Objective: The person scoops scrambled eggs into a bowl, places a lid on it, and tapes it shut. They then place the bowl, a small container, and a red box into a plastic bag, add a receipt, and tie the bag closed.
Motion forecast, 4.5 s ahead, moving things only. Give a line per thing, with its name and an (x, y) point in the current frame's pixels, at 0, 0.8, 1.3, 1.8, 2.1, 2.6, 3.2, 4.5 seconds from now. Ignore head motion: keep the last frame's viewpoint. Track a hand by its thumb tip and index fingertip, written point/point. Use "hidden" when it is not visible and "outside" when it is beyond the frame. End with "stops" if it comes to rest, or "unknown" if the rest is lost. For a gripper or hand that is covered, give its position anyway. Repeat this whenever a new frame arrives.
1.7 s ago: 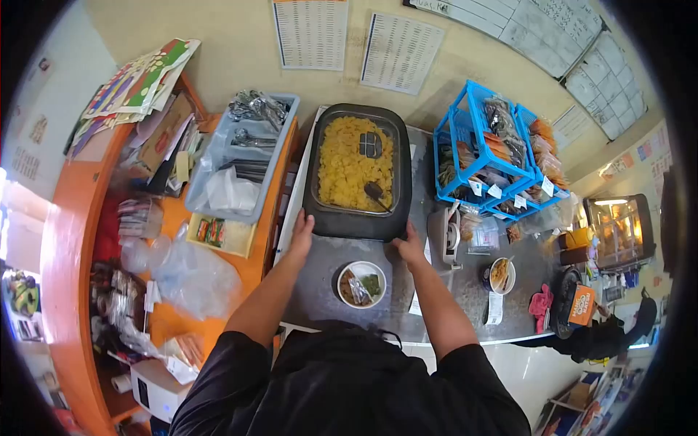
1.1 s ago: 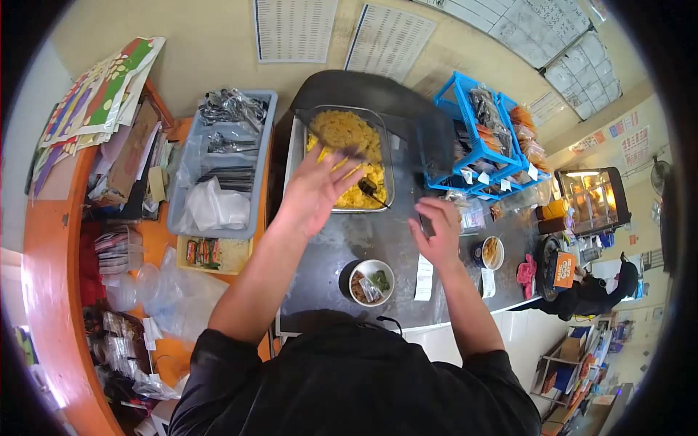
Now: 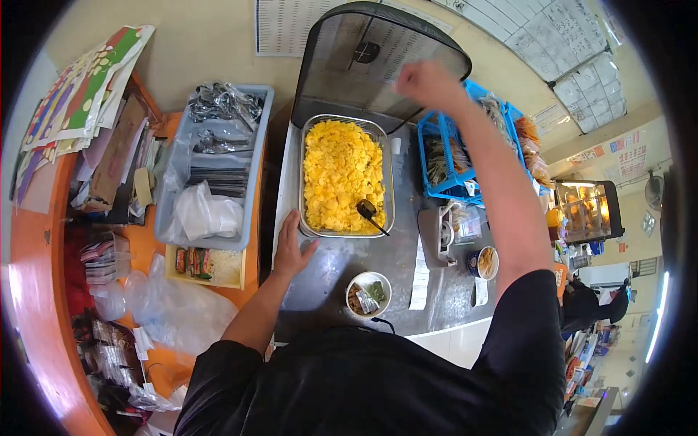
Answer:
black serving spoon: (370, 213) (356, 220) (359, 218) (354, 227) (362, 222) (376, 212) (387, 281) (384, 278)
right hand: (392, 88)/(405, 89) (371, 237)/(362, 227) (372, 227)/(367, 223) (370, 230)/(362, 230) (381, 222)/(372, 221) (381, 215)/(377, 214) (400, 300)/(399, 293) (398, 296)/(396, 291)

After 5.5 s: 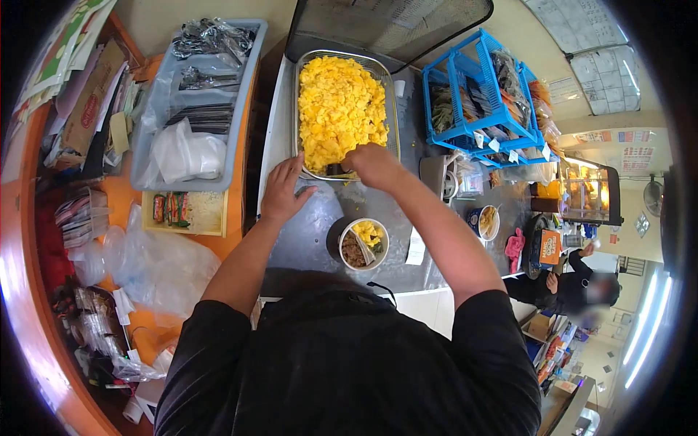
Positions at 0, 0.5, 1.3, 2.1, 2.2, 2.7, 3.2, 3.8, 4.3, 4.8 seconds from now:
black mesh food cover: (382, 26) (382, 26) (382, 26) (401, 3) (410, 16) (350, 131) (344, 131) stops
black serving spoon: (336, 169) (368, 165) (391, 200) (375, 146) stops
paper bowl with meat and greens: (363, 244) (363, 244) (363, 244) (360, 227) (362, 220) (374, 257) (373, 255) (368, 262) (368, 262) (379, 266)
left hand: (314, 188)/(301, 152) (315, 187)/(302, 151) (314, 189)/(301, 153) outside outside (298, 209)/(314, 181) (169, 212)/(167, 205) (134, 267)/(124, 260) (132, 263)/(116, 262) (113, 245)/(100, 243)
right hand: (361, 168)/(348, 168) (385, 178)/(381, 172) (403, 220)/(402, 213) (374, 239)/(370, 232) (376, 232)/(372, 224) (393, 264)/(390, 251) (388, 260)/(385, 247) (403, 244)/(406, 227) (400, 254)/(403, 236) (409, 279)/(415, 261)

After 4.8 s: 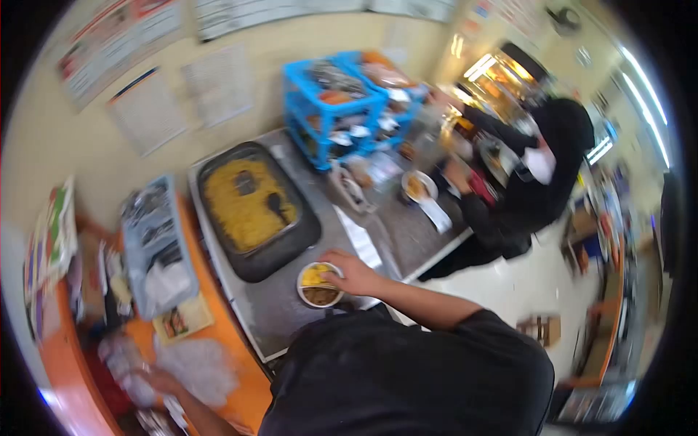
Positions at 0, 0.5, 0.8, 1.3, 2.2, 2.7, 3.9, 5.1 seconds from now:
clear round plastic lid: hidden (326, 273) (399, 260) (429, 253) (434, 254) (434, 254) (432, 262) (429, 255)
left hand: (148, 365)/(138, 368) (312, 266)/(293, 248) (441, 274)/(383, 222) (459, 263)/(429, 217) (464, 267)/(432, 223) (455, 263)/(441, 222) (456, 255)/(457, 251) (444, 257)/(446, 255)
right hand: (324, 276)/(322, 261) (354, 277)/(339, 271) (419, 273)/(414, 232) (468, 246)/(450, 243) (473, 257)/(472, 254) (469, 252)/(468, 253) (453, 260)/(450, 263) (452, 256)/(447, 260)

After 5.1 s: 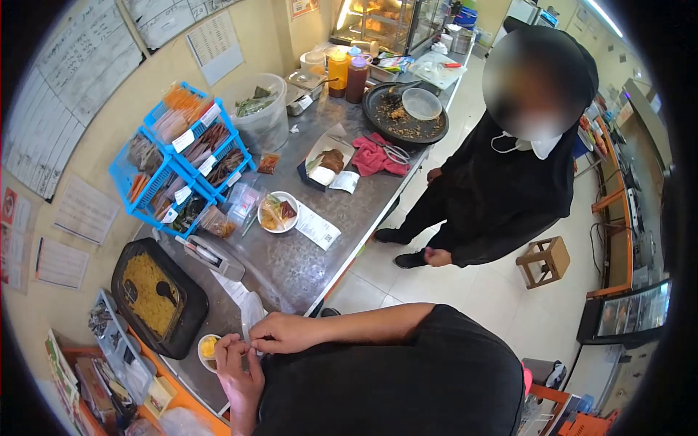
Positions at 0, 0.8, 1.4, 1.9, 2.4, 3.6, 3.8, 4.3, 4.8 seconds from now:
clear round plastic lid: (246, 338) (209, 338) (197, 372) stops
clear round plastic lid: hidden (262, 296) (234, 340) (180, 393) (167, 426) (183, 423) (185, 422) (187, 401) (203, 361)
clear round plastic lid: hidden (262, 296) (235, 339) (185, 388) (172, 420) (183, 424) (183, 424) (231, 331) (285, 335)
left hand: (247, 349)/(245, 349) (186, 357)/(188, 360) (192, 383)/(183, 384) (186, 392)/(172, 383) (172, 425)/(159, 424) (180, 430)/(169, 425) (182, 429)/(173, 426) (159, 402)/(163, 402) (193, 352)/(179, 344)
right hand: (254, 346)/(261, 344) (285, 308)/(286, 312) (261, 337)/(264, 339) (197, 390)/(197, 385) (180, 419)/(174, 414) (180, 422)/(183, 420) (184, 421)/(187, 421) (226, 303)/(227, 308) (295, 316)/(295, 319)

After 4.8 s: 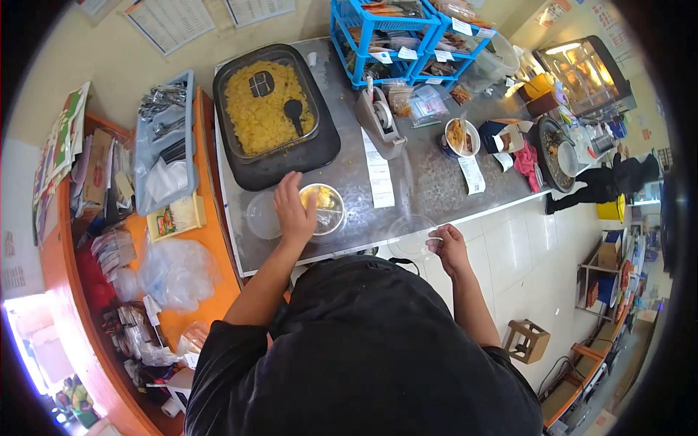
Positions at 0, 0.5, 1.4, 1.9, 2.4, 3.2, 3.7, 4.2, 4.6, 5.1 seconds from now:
clear round plastic lid: (413, 238) (422, 234) (425, 210) (424, 210) (472, 199) (464, 134) (468, 133) stops
left hand: (317, 193)/(302, 174) (349, 216)/(329, 176) (348, 196)/(331, 167) (357, 200)/(344, 174) (444, 160)/(438, 126) (463, 121)/(455, 104) (480, 148)/(471, 116) (482, 150)/(472, 116) (483, 151)/(476, 118) (483, 145)/(474, 113)
right hand: (440, 228)/(437, 230) (449, 223)/(446, 226) (445, 200)/(443, 204) (446, 201)/(444, 203) (493, 190)/(493, 191) (482, 131)/(483, 136) (478, 137)/(480, 139) (478, 134)/(480, 133) (477, 133)/(477, 133) (475, 133)/(474, 132)

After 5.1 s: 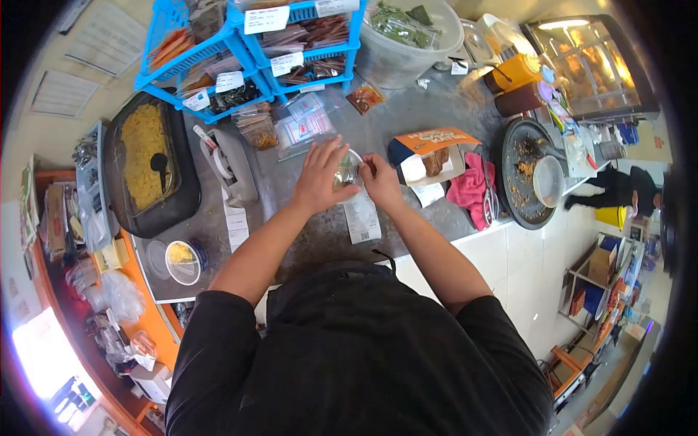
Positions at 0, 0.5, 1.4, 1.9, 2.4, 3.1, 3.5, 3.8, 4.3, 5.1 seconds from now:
paper bowl with orange food and sauce packets: (345, 171) (329, 178) (276, 244) (281, 240) (273, 241) (293, 250) (293, 242) (293, 242) (293, 242) (286, 244)
clear round plastic lid: (345, 170) (328, 177) (302, 230) (278, 243) (278, 243) (301, 258) hidden hidden hidden (283, 247)
short white paper receipt: (362, 218) (362, 218) (362, 218) (362, 218) (362, 218) (362, 218) (362, 218) (362, 218) (414, 269) (310, 400)
left hand: (358, 191)/(346, 142) (305, 164)/(307, 160) (266, 248)/(274, 237) (274, 253)/(255, 227) (289, 264)/(259, 226) (302, 275)/(307, 242) unknown
right hand: (362, 164)/(363, 161) (351, 163)/(349, 164) (309, 210)/(303, 197) (293, 223)/(287, 214) (292, 232)/(292, 218) (344, 289)/(347, 280) (373, 258)/(374, 258) (382, 236)/(383, 236) (381, 266)/(383, 267) (392, 309)/(393, 304)

